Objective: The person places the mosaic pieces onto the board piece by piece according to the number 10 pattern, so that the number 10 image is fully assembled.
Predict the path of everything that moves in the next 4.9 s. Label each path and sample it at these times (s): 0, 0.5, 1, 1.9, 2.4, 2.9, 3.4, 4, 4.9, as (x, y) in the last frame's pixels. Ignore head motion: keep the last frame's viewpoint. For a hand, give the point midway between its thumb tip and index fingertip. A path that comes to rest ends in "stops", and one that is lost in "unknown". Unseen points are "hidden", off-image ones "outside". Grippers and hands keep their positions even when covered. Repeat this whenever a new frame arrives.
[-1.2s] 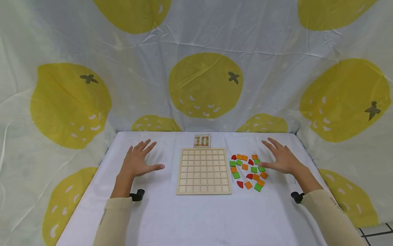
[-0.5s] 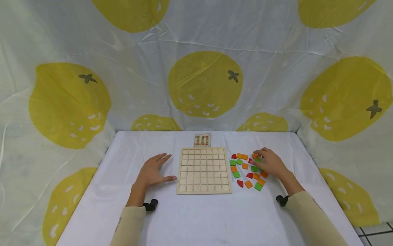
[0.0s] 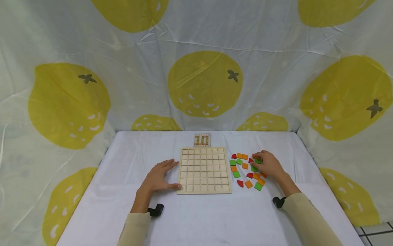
red quarter-circle mosaic piece: (251, 161) (251, 161) (251, 161) (242, 157) (227, 157) (219, 156) (215, 156) stops
right hand: (248, 161) (247, 161) (248, 162) (238, 160) (224, 158) (216, 157) (212, 157) (212, 156) (240, 156)

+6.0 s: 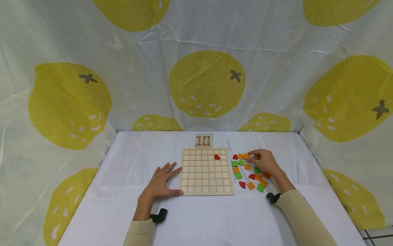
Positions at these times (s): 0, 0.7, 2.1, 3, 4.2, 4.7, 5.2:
orange square mosaic piece: (246, 156) (234, 154) (211, 157) stops
right hand: (244, 158) (231, 155) (207, 157) (212, 156) (231, 157) stops

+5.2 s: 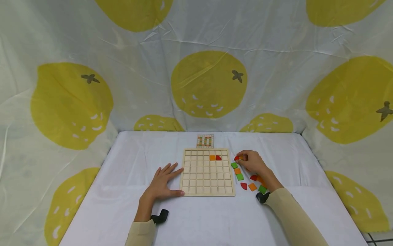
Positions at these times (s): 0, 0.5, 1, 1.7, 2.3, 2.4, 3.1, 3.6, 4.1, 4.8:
red quarter-circle mosaic piece: (237, 159) (233, 155) (220, 155) (209, 157) stops
right hand: (233, 159) (229, 156) (215, 156) (204, 158) (202, 158) (202, 158) (211, 157) (233, 161) (252, 166) (263, 171)

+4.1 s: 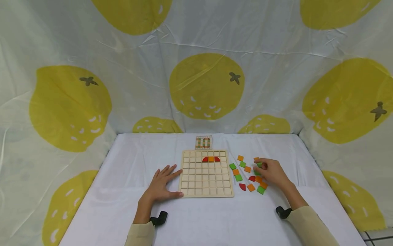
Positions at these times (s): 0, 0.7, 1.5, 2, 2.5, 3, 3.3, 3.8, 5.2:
green square mosaic piece: (264, 170) (264, 170) (265, 169) (263, 165) (247, 161) (229, 159) (220, 162) stops
right hand: (250, 167) (261, 171) (263, 173) (261, 167) (244, 164) (227, 162) (217, 164) (214, 165) (238, 163)

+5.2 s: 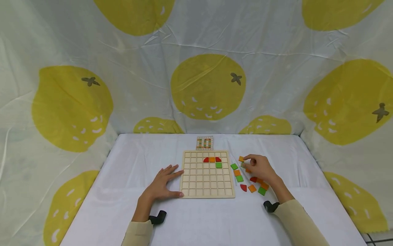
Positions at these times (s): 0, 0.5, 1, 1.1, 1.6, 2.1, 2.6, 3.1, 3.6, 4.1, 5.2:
green square mosaic piece: (260, 165) (260, 165) (260, 165) (260, 165) (260, 164) (252, 159) (237, 157) (218, 160) (207, 164) stops
right hand: (239, 164) (253, 166) (257, 166) (257, 167) (258, 165) (249, 161) (233, 159) (214, 161) (203, 165) (202, 165) (224, 161)

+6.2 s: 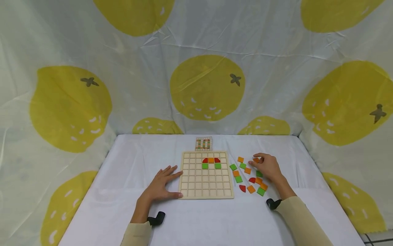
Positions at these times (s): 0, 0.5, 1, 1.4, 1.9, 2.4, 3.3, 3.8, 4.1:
orange square mosaic piece: (256, 161) (256, 161) (257, 161) (257, 160) (244, 161) (232, 165) (219, 171) stops
right hand: (248, 160) (252, 161) (254, 163) (254, 162) (242, 163) (228, 167) (215, 172) (215, 172) (219, 170)

